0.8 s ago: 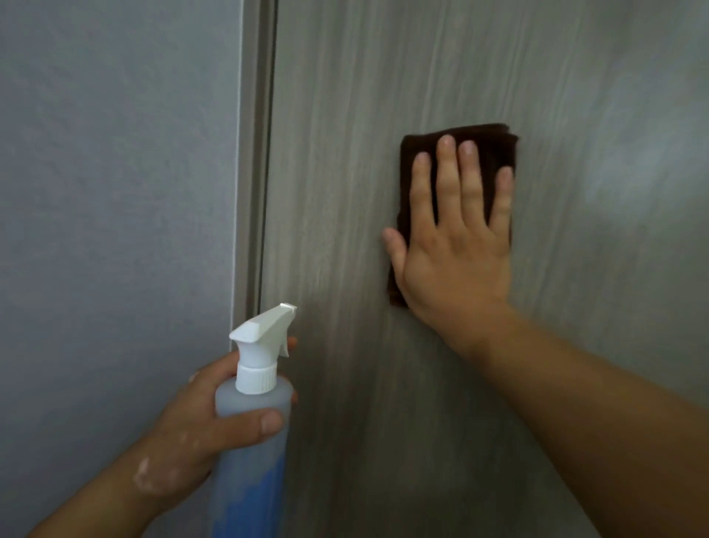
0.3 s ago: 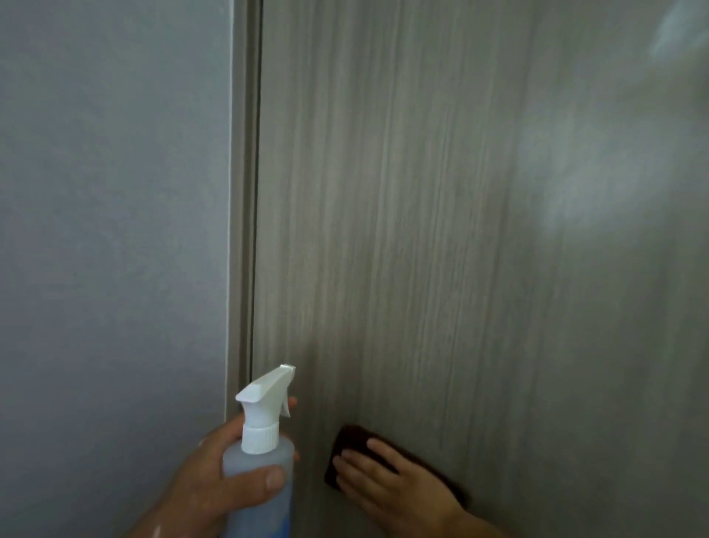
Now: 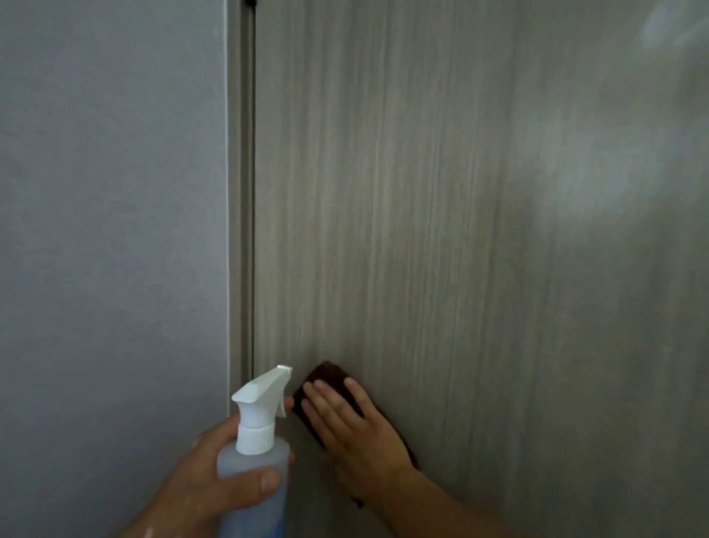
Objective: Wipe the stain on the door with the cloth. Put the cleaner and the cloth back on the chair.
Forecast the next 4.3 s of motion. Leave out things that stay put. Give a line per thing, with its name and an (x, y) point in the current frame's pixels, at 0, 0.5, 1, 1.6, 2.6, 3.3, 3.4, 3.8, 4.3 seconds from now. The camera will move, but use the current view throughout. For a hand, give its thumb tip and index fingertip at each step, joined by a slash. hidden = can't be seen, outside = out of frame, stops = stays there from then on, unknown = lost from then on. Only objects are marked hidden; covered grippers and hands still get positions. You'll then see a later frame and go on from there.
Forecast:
spray bottle of blue cleaner: (254, 494) (399, 477) (536, 386) (518, 143) (482, 155) outside outside hidden hidden
dark brown cloth: (352, 430) (548, 486) outside (706, 165) outside outside outside hidden hidden
left hand: (276, 504)/(288, 406) (439, 498)/(427, 401) (599, 418)/(557, 327) (601, 70)/(540, 85) (574, 52)/(516, 82) outside outside unknown
right hand: (339, 449)/(326, 400) (521, 497)/(515, 435) (695, 370)/outside (636, 170)/(689, 92) (638, 162)/(706, 50) outside outside unknown

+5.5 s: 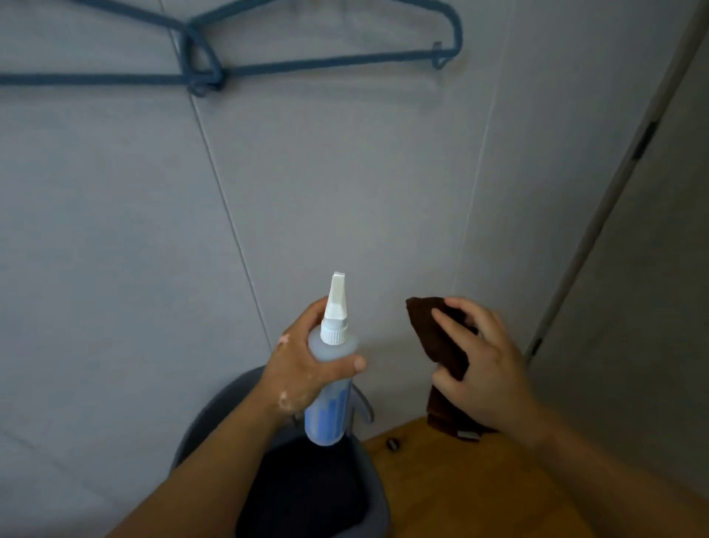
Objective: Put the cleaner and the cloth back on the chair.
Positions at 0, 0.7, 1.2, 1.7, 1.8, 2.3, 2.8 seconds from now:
spray bottle of blue cleaner: (331, 366) (246, 414) (248, 451) stops
dark brown cloth: (451, 364) (324, 412) (305, 459) (302, 466) (302, 461) (313, 457) (314, 459)
left hand: (366, 364)/(346, 301) (262, 415)/(241, 383) (262, 455)/(242, 430) (266, 466)/(238, 428) (265, 472)/(233, 435) (306, 470)/(311, 449) (307, 471)/(301, 455)
right hand: (438, 364)/(435, 316) (318, 416)/(307, 396) (308, 464)/(290, 451) (316, 482)/(296, 463) (317, 477)/(304, 454) (323, 459)/(323, 459) (328, 460)/(317, 440)

